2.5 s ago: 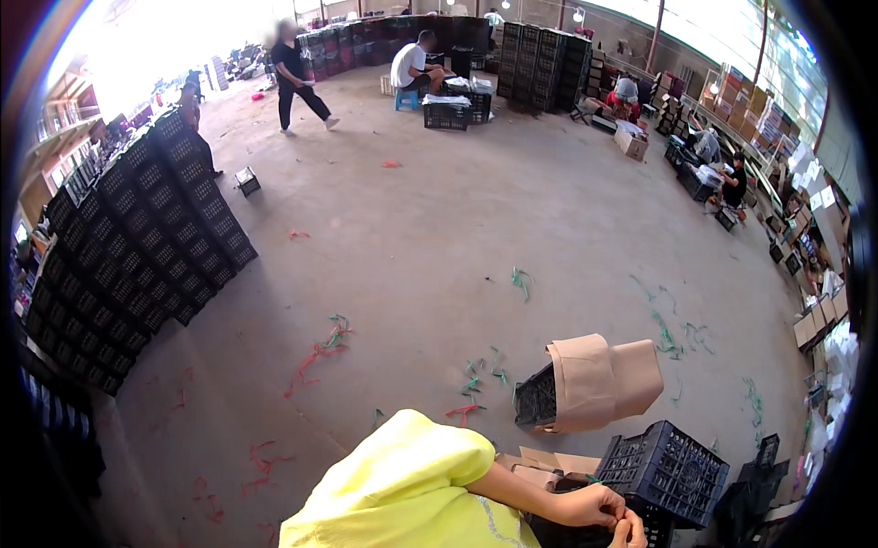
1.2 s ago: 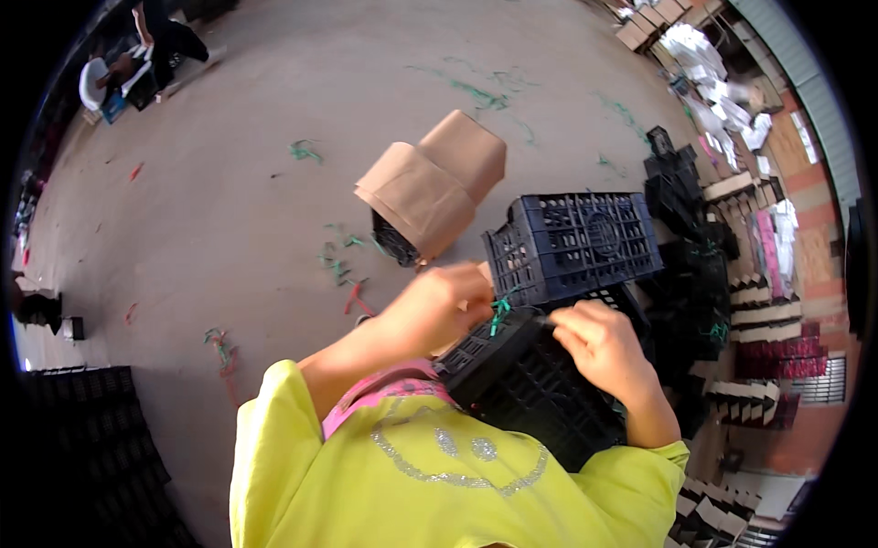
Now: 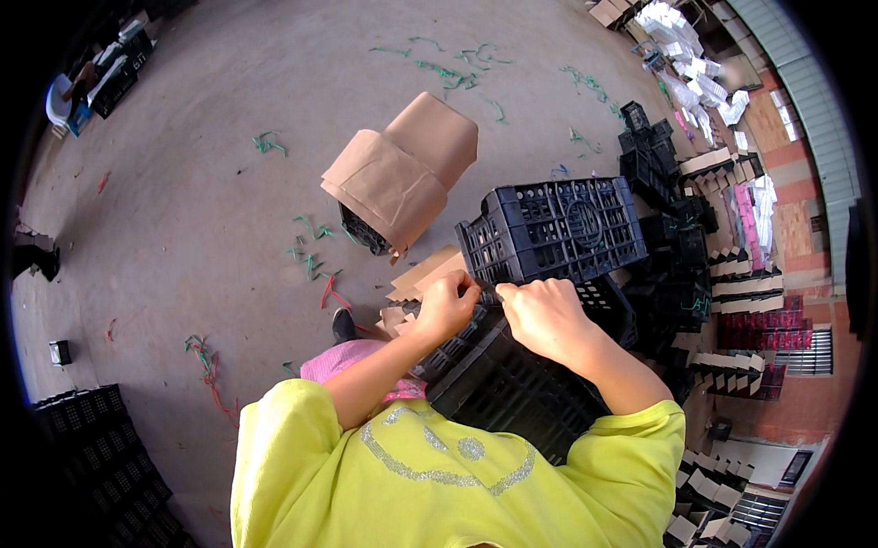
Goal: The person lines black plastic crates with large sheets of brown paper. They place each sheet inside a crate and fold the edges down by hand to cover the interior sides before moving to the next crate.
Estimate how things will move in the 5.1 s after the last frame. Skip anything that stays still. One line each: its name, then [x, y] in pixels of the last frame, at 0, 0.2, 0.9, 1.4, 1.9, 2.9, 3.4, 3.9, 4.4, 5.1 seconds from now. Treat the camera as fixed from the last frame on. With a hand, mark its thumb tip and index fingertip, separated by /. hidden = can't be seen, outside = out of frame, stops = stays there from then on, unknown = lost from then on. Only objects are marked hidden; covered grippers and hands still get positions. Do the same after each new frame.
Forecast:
black plastic crate: [554, 230] [554, 230] [554, 230] [554, 230] [554, 230] [554, 230] [554, 230] [561, 223] [560, 211] [557, 227]
black plastic crate: [514, 384] [514, 384] [514, 384] [514, 384] [514, 384] [491, 356] [496, 351] [499, 336] [498, 403] [492, 512]
green plastic tie: [484, 292] [486, 289] [299, 263] hidden hidden hidden hidden hidden hidden hidden
left hand: [477, 289]/[472, 291] [472, 280]/[467, 285] [321, 304]/[327, 283] [498, 287]/[519, 278] [502, 272]/[499, 238] [436, 367]/[437, 369] [453, 320]/[452, 319] [555, 295]/[570, 249] [570, 285]/[575, 243] [537, 244]/[581, 225]
right hand: [514, 302]/[515, 300] [516, 303]/[514, 302] [541, 299]/[547, 297] [507, 309]/[511, 302] [505, 282]/[481, 266] [536, 325]/[550, 280] [543, 324]/[558, 283] [560, 359]/[568, 337] [534, 412]/[539, 427] [527, 523]/[518, 526]

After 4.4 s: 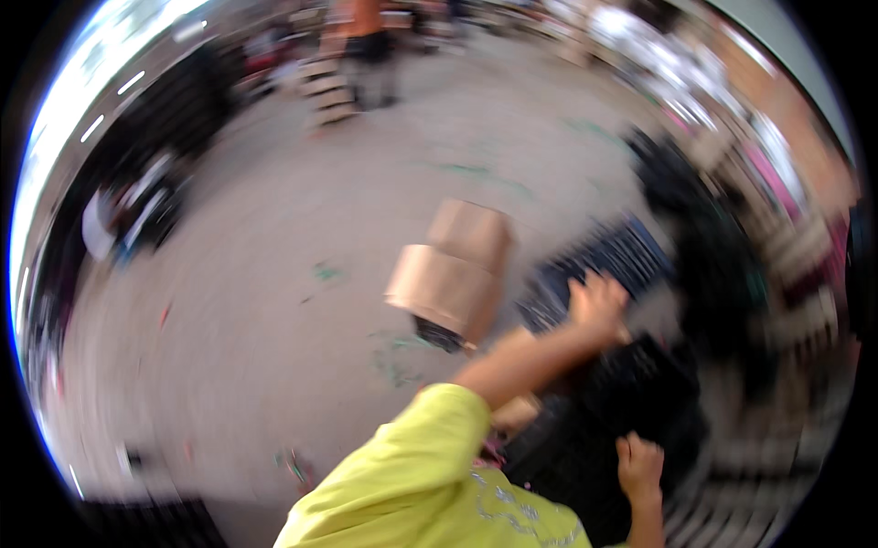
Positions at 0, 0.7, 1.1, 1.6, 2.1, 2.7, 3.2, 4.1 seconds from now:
black plastic crate: [597, 271] [608, 290] [626, 287] [609, 362] [602, 351] [609, 360] [614, 366] [602, 362]
black plastic crate: [590, 445] outside [617, 545] [617, 545] [617, 545] [617, 545] [617, 545] hidden
green plastic ribbon: hidden [679, 337] [679, 337] [679, 337] [679, 337] [679, 337] [679, 337] [667, 376]
left hand: [623, 328]/[617, 292] [587, 306]/[617, 276] [588, 285]/[597, 245] [561, 358]/[573, 323] [549, 346]/[559, 313] [557, 354]/[566, 319] [555, 360]/[563, 327] [555, 366]/[561, 333]
right hand: [622, 441]/[630, 453] outside [634, 469]/[645, 455] [619, 408]/[644, 387] [616, 399]/[639, 376] [622, 406]/[644, 387] [642, 391]/[660, 377] [747, 364]/[739, 367]

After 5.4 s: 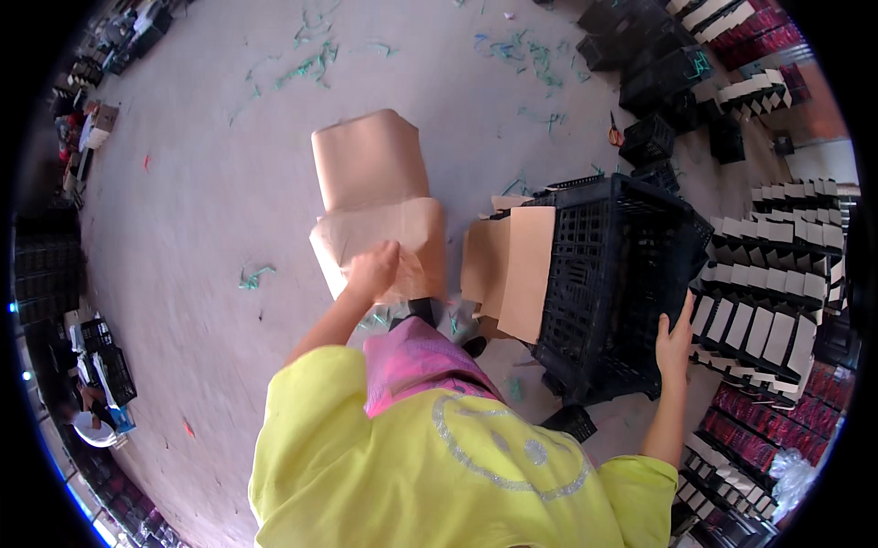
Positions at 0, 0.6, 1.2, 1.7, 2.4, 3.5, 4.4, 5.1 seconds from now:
brown paper sheet: [380, 247] [789, 434] [733, 435] [805, 461] [671, 391] [646, 338] [635, 285] [631, 277]
left hand: [390, 264]/[394, 253] [748, 522]/[744, 519] unknown
right hand: [667, 316]/[690, 287] [756, 323]/[787, 230] [793, 311]/[790, 227] [782, 439]/[796, 410] [675, 445]/[680, 435] [634, 366]/[636, 366] [617, 353]/[617, 345] [603, 367]/[602, 361]

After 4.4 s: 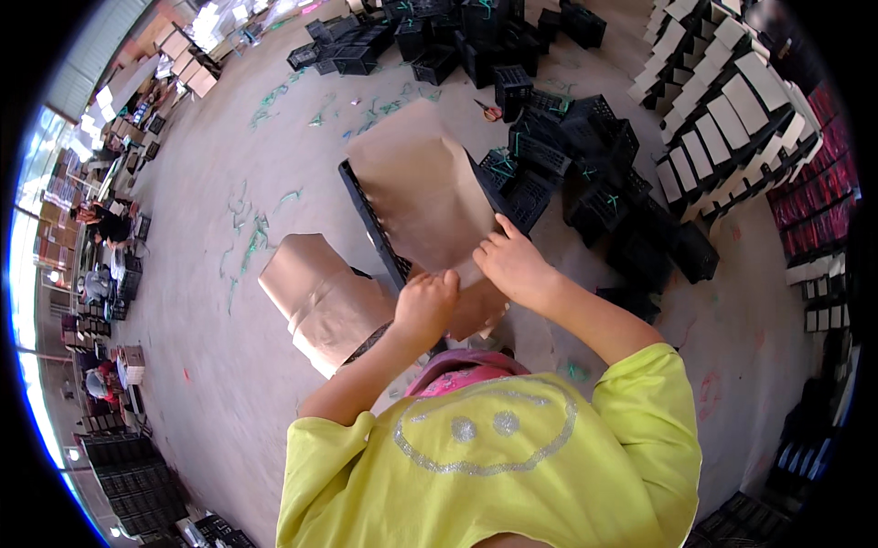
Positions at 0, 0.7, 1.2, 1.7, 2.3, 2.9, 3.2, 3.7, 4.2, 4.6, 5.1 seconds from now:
brown paper sheet: [428, 205] [430, 204] [430, 209] [424, 212] [430, 211] [389, 157] [404, 172] [437, 217] [444, 231] [445, 230] [438, 237]
left hand: [449, 303]/[449, 286] [461, 282]/[461, 268] [488, 284]/[494, 273] [467, 299]/[460, 303] [482, 287]/[494, 282] [479, 272]/[478, 267] [452, 287]/[447, 285] [457, 300]/[462, 293] [460, 308]/[473, 278] [460, 312]/[476, 284] [404, 223]/[405, 206]
right hand: [492, 264]/[489, 259] [502, 286]/[499, 282] [505, 292]/[501, 285] [485, 280]/[473, 271] [453, 140]/[458, 129] [428, 127]/[427, 119] [457, 236]/[454, 234] [490, 280]/[491, 279] [458, 222]/[445, 210] [426, 215]/[411, 207] [438, 207]/[428, 186]

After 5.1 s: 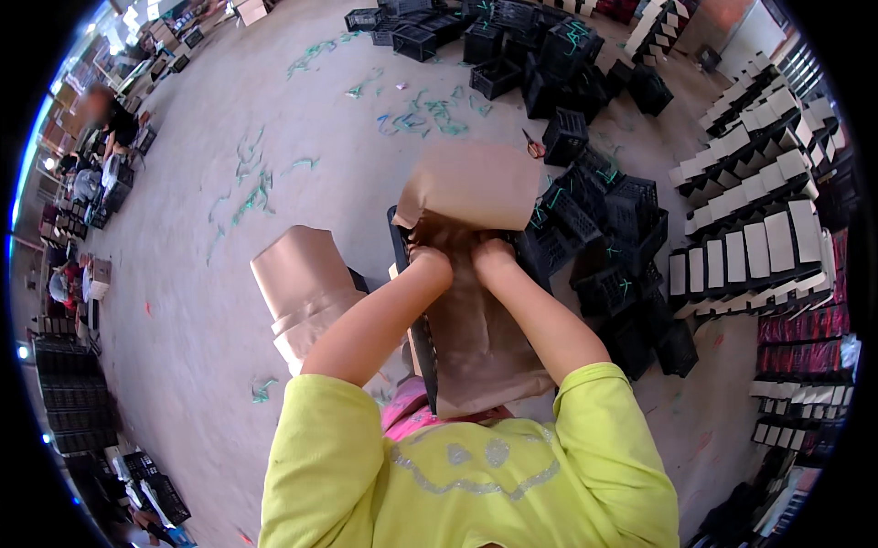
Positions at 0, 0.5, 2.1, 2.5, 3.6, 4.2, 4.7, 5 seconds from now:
brown paper sheet: [468, 295] [465, 292] [479, 295] [480, 306] [500, 199] stops
folded stack of brown paper: [309, 333] [309, 333] [309, 333] [309, 333] [329, 334] [324, 331] [325, 322] [316, 335]
left hand: [435, 265]/[442, 246] [408, 187]/[401, 190] [458, 304]/[458, 291] [405, 334]/[409, 325] [335, 347]/[328, 324] [327, 329]/[324, 311] [329, 323]/[333, 309] [318, 361]/[330, 355]
right hand: [479, 266]/[475, 236] [474, 275]/[472, 244] [497, 336]/[499, 335] [495, 369]/[494, 367] [381, 366]/[381, 372] [370, 376]/[371, 375] [373, 358]/[377, 360] [380, 370]/[379, 366]

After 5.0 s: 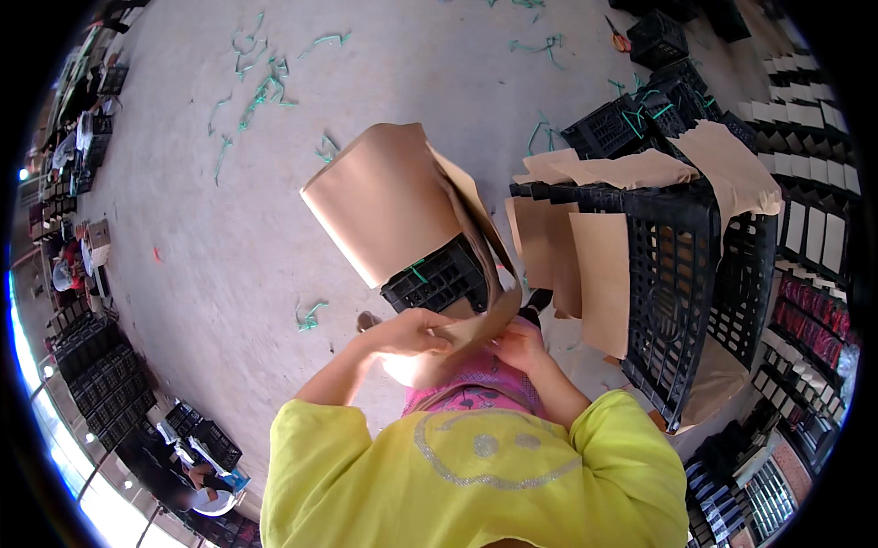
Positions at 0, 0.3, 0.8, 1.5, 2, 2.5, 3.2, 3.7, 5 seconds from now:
brown paper sheet: [380, 199] [380, 199] [380, 199] [398, 186] [350, 172] [762, 501] [787, 379] [783, 352] [763, 338]
folded stack of brown paper: [460, 322] [459, 294] [436, 344] stops
left hand: [449, 344]/[460, 328] [420, 289]/[418, 275] [440, 244]/[438, 215] [444, 242]/[441, 212] [329, 261]/[303, 242] [662, 343]/[682, 303] [685, 321]/[686, 278] [601, 219]/[599, 203] [689, 299]/[669, 235]
right hand: [507, 323]/[500, 315] [505, 320]/[502, 318] [488, 244]/[480, 238] [475, 210]/[470, 213] [397, 321]/[402, 290] unknown

